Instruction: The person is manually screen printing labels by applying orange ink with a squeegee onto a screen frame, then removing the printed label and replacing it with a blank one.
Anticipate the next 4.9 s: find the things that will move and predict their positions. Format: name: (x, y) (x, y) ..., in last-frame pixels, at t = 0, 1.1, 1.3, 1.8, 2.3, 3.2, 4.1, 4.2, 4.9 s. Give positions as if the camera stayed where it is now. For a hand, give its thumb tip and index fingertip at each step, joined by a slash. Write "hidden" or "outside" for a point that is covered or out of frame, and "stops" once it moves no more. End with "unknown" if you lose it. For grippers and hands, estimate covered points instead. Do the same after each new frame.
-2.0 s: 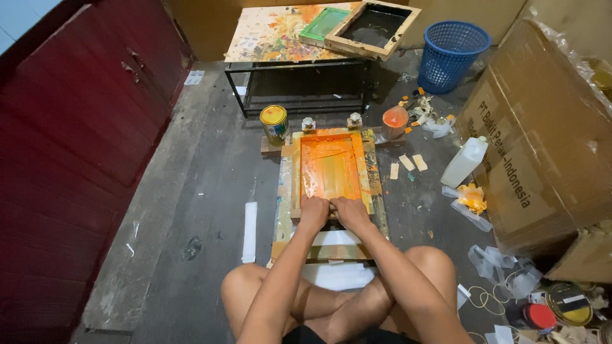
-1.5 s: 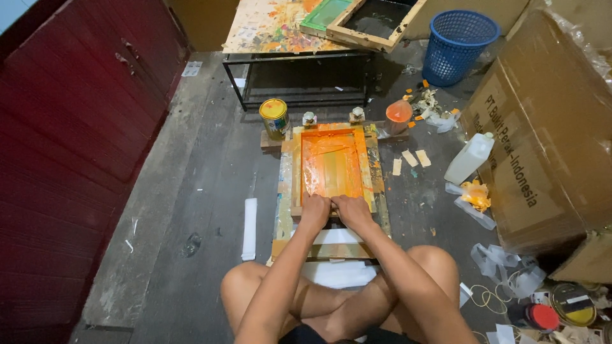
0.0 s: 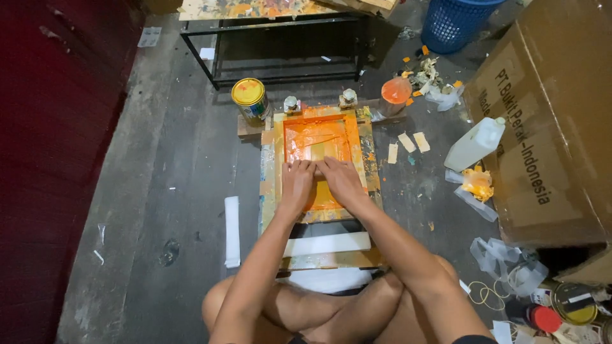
wooden squeegee: (318, 169) (319, 171) (322, 196) (325, 216) (327, 220) (328, 222) (324, 218) (324, 216) (319, 208)
wooden screen frame with orange ink: (319, 161) (320, 159) (321, 168) (323, 178) (326, 180) (326, 184) (324, 178) (323, 178) (321, 174)
left hand: (315, 175)/(316, 167) (310, 169)/(315, 176) (312, 194)/(316, 201) (315, 213)/(317, 218) (314, 220)/(317, 222) (316, 220)/(316, 222) (319, 220)/(318, 219) (320, 219)/(319, 218) (315, 213)/(314, 211)
right hand: (328, 174)/(316, 169) (329, 171)/(320, 174) (331, 199)/(321, 197) (335, 219)/(325, 225) (339, 225)/(328, 223) (332, 230)/(333, 231) (337, 223)/(328, 222) (336, 221)/(329, 221) (332, 213)/(323, 212)

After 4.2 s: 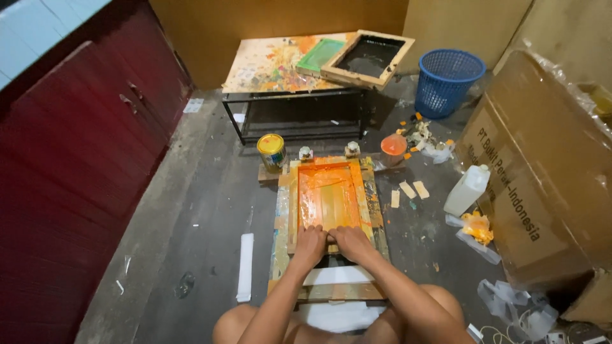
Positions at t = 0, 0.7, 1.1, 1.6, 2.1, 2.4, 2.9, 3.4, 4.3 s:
wooden squeegee: (329, 236) (325, 226) (323, 190) (323, 181) (327, 206) (332, 231) (334, 242) (334, 245) (333, 247)
left hand: (325, 239)/(324, 238) (321, 231)/(321, 229) (320, 195)/(322, 188) (318, 181)/(320, 183) (318, 206)/(323, 210) (323, 234)/(327, 237) (322, 244)/(322, 244) (324, 245)/(323, 247) (327, 248)/(329, 248)
right hand: (340, 240)/(333, 240) (336, 229)/(328, 229) (329, 191)/(320, 189) (328, 181)/(324, 183) (331, 205)/(327, 207) (337, 231)/(329, 229) (342, 242)/(334, 246) (343, 246)/(333, 248) (343, 248)/(337, 251)

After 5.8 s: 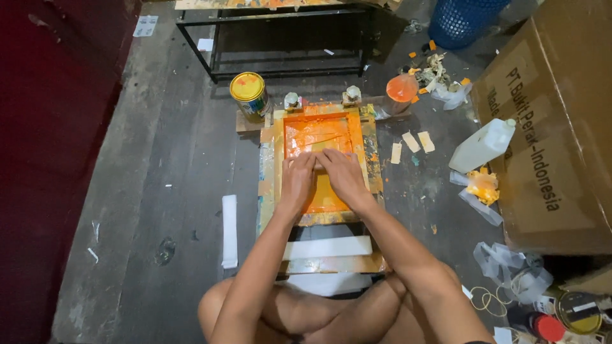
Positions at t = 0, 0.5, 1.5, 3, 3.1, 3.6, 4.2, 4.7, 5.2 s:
wooden squeegee: (318, 162) (315, 141) (327, 220) (326, 225) (327, 224) (326, 224) (322, 220) (320, 185) (319, 148)
wooden screen frame with orange ink: (320, 161) (317, 156) (324, 179) (325, 183) (325, 182) (325, 182) (323, 181) (320, 173) (319, 165)
left hand: (313, 169)/(318, 156) (309, 146)/(312, 143) (317, 223)/(320, 224) (315, 229)/(320, 226) (315, 229)/(319, 228) (317, 230)/(320, 225) (318, 227)/(317, 225) (319, 188)/(318, 187) (311, 151)/(316, 142)
right hand: (330, 164)/(315, 159) (323, 142)/(312, 138) (337, 228)/(324, 219) (336, 230)/(326, 224) (338, 228)/(327, 221) (335, 232)/(329, 225) (333, 226)/(328, 221) (332, 191)/(320, 185) (326, 149)/(315, 143)

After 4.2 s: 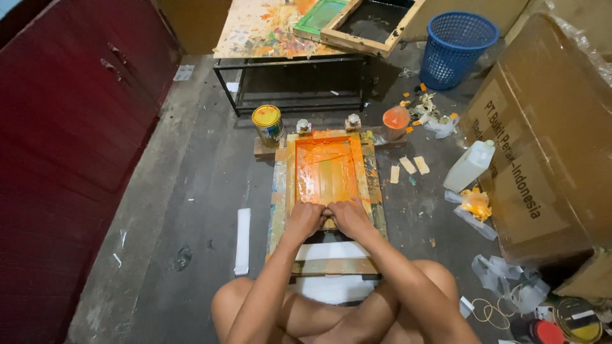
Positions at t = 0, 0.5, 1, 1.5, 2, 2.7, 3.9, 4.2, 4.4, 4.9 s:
wooden squeegee: (326, 211) (324, 179) (324, 151) (325, 159) (331, 203) (334, 216) (334, 219) (334, 218) (335, 218) (330, 204)
wooden screen frame with orange ink: (327, 178) (324, 169) (324, 165) (326, 161) (329, 173) (333, 182) stops
left hand: (322, 218)/(322, 216) (324, 182)/(323, 181) (317, 154)/(322, 147) (319, 159)/(323, 160) (324, 205)/(328, 207) (326, 222)/(326, 221) (324, 221)/(327, 223) (328, 224)/(330, 222) (327, 224)/(328, 221) (325, 213)/(325, 211)
right hand: (335, 216)/(331, 212) (334, 184)/(324, 179) (330, 153)/(321, 148) (332, 157)/(324, 158) (342, 207)/(331, 200) (348, 223)/(336, 217) (343, 223)/(338, 219) (345, 222)/(340, 219) (345, 223)/(338, 218) (343, 212)/(338, 210)

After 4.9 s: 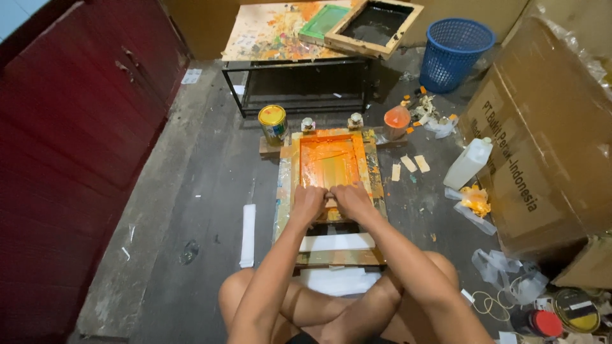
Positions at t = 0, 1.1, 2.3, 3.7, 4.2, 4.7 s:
wooden squeegee: (328, 194) (324, 145) (330, 204) stops
wooden screen frame with orange ink: (329, 173) (327, 156) (329, 167) stops
left hand: (323, 203)/(323, 201) (319, 144)/(323, 144) (320, 209)/(324, 210) (323, 210)/(324, 210) stops
right hand: (340, 201)/(336, 199) (331, 145)/(325, 146) (338, 204)/(333, 207) (333, 205)/(335, 206) stops

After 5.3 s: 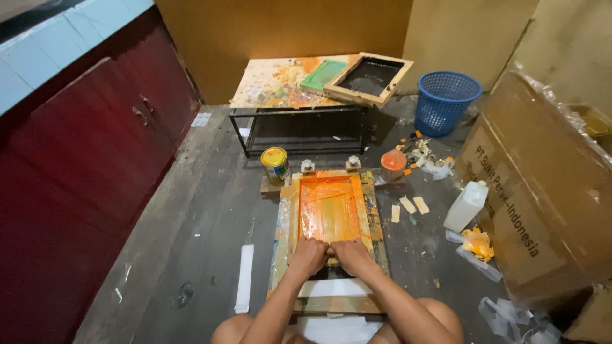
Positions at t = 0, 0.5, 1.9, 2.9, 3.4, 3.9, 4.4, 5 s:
wooden squeegee: (330, 249) (326, 237) (326, 231) (329, 255) stops
left hand: (324, 256)/(324, 253) (322, 244)/(321, 243) (318, 230)/(323, 235) (322, 259)/(322, 258) (324, 259)/(323, 257) (322, 258)/(323, 255) (323, 256)/(326, 258) (328, 260)/(326, 258)
right hand: (341, 254)/(335, 255) (336, 242)/(333, 241) (336, 232)/(325, 231) (339, 261)/(330, 257) (341, 255)/(330, 257) (341, 254)/(331, 256) (337, 260)/(333, 253) (337, 260)/(335, 259)

